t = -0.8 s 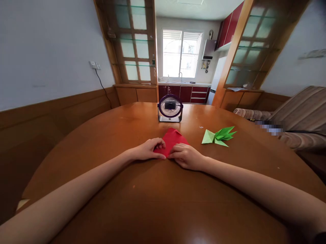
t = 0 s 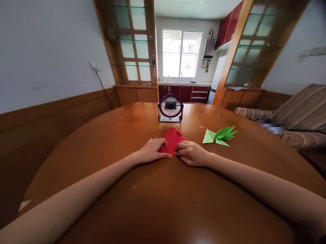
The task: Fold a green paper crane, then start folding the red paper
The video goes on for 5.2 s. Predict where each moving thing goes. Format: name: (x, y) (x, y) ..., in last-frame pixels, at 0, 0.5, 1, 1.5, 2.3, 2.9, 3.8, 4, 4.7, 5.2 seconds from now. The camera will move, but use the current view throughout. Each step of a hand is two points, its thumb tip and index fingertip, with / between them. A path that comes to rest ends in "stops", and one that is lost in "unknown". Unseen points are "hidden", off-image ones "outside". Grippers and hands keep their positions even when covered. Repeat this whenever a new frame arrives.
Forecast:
red origami paper: (171, 142) (170, 143) (171, 147) (168, 149) (170, 148) (172, 148) (172, 143) stops
left hand: (173, 156)/(166, 149) (167, 157)/(167, 144) (167, 155)/(169, 152) (157, 138)/(159, 134) (155, 159)/(158, 148) (158, 157)/(159, 150) (157, 146)/(158, 145) (158, 147)/(158, 143) (155, 145)/(161, 139) (174, 158)/(178, 149)
right hand: (182, 156)/(177, 159) (182, 156)/(176, 157) (180, 154)/(176, 155) (177, 154)/(174, 151) (190, 158)/(185, 153) (191, 161)/(184, 152) (189, 158)/(188, 152) (189, 149)/(190, 151) (191, 147)/(183, 145) (189, 151)/(179, 151)

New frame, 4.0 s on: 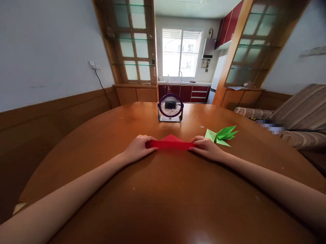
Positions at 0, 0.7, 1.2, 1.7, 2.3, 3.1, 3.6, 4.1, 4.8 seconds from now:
red origami paper: (171, 144) (171, 143) (170, 142) (172, 143) (172, 143) (173, 148) (170, 152) (169, 152) (168, 150)
left hand: (158, 147)/(158, 144) (155, 145)/(161, 139) (175, 159)/(178, 149) (156, 145)/(151, 153) (161, 145)/(162, 140) (157, 145)/(161, 149) (160, 150)/(165, 150) (180, 165)/(184, 151) (188, 167)/(189, 154)
right hand: (190, 149)/(190, 152) (191, 148)/(183, 145) (189, 151)/(179, 152) (196, 150)/(194, 154) (197, 151)/(195, 154) (193, 148)/(187, 147) (192, 152)/(185, 153) (191, 151)/(188, 152) (188, 146)/(191, 148)

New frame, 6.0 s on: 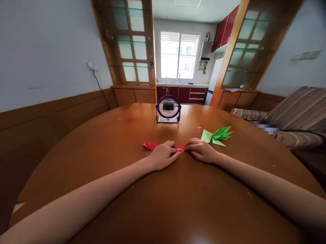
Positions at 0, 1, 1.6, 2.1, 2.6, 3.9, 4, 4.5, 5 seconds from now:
red origami paper: (165, 148) (167, 151) (167, 154) (171, 154) (173, 153) (173, 155) (173, 153) (164, 139) (166, 141)
left hand: (181, 154)/(181, 154) (163, 151)/(163, 154) (159, 161)/(158, 159) (157, 157)/(157, 153) (161, 155)/(161, 151) (168, 158)/(163, 149) (168, 157)/(163, 147) (158, 141)/(148, 141) (162, 152)/(156, 146)
right hand: (192, 150)/(184, 153) (173, 154)/(165, 152) (173, 154)/(166, 154) (181, 144)/(176, 144) (185, 143)/(180, 145) (180, 141)/(176, 140) (181, 139)/(179, 140) (183, 134)/(177, 132) (180, 144)/(176, 144)

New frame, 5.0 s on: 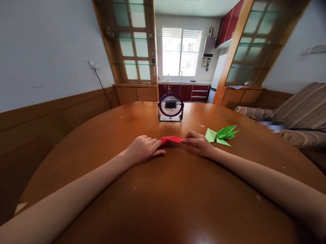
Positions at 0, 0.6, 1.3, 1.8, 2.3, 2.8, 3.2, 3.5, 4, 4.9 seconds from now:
left hand: (166, 152)/(159, 145) (165, 149)/(164, 140) (161, 146)/(162, 142) (156, 144)/(158, 139) (154, 141)/(158, 131) (159, 139)/(157, 131) (162, 138)/(163, 133) (164, 137)/(167, 131) (160, 134)/(166, 135) (161, 137)/(169, 135)
right hand: (184, 143)/(180, 143) (185, 143)/(181, 142) (182, 140)/(181, 138) (178, 146)/(177, 143) (179, 148)/(176, 146) (179, 147)/(176, 146) (183, 137)/(180, 136) (183, 136)/(180, 135) (176, 139)/(174, 129) (168, 160)/(161, 141)

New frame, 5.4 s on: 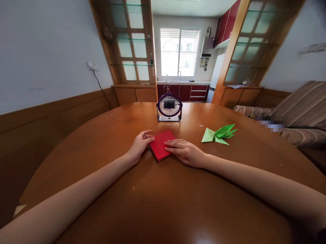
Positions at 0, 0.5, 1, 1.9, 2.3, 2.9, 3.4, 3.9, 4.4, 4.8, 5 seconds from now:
red origami paper: (161, 144) (163, 147) (164, 148) (166, 150) (166, 151) stops
left hand: (156, 139)/(154, 133) (162, 149)/(166, 140) (166, 155)/(169, 144) (167, 158)/(163, 141) (168, 158)/(163, 142) (168, 161)/(169, 145) (165, 153)/(168, 144) (165, 159)/(167, 144) (161, 165)/(164, 142) (166, 153)/(168, 143) (167, 154)/(171, 144)
right hand: (175, 154)/(163, 150) (173, 158)/(162, 154) (177, 161)/(166, 152) (182, 160)/(176, 161) (173, 154)/(167, 145) (172, 158)/(167, 141) (178, 160)/(169, 147) (180, 163)/(168, 156) (182, 164)/(170, 159) (182, 163)/(172, 160) (183, 163)/(173, 161)

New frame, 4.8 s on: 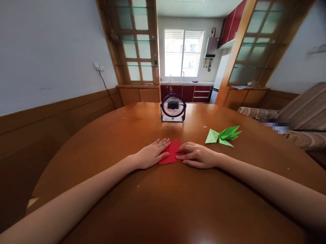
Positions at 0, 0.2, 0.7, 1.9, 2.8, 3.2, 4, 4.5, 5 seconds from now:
red origami paper: (170, 152) (171, 152) (172, 152) (175, 151) (175, 151) (175, 150) (176, 152) stops
left hand: (170, 153)/(172, 143) (171, 154)/(175, 144) (178, 153)/(182, 143) (166, 165)/(174, 146) (163, 149)/(162, 150) (164, 147)/(160, 146) (176, 155)/(179, 144) (179, 148)/(178, 140) (177, 146)/(179, 139)
right hand: (186, 163)/(175, 160) (187, 163)/(177, 161) (187, 162)/(179, 162) (190, 154)/(185, 156) (189, 148)/(193, 151) (188, 148)/(193, 149) (188, 149)/(181, 147) (189, 149)/(183, 149) (189, 151)/(180, 151)

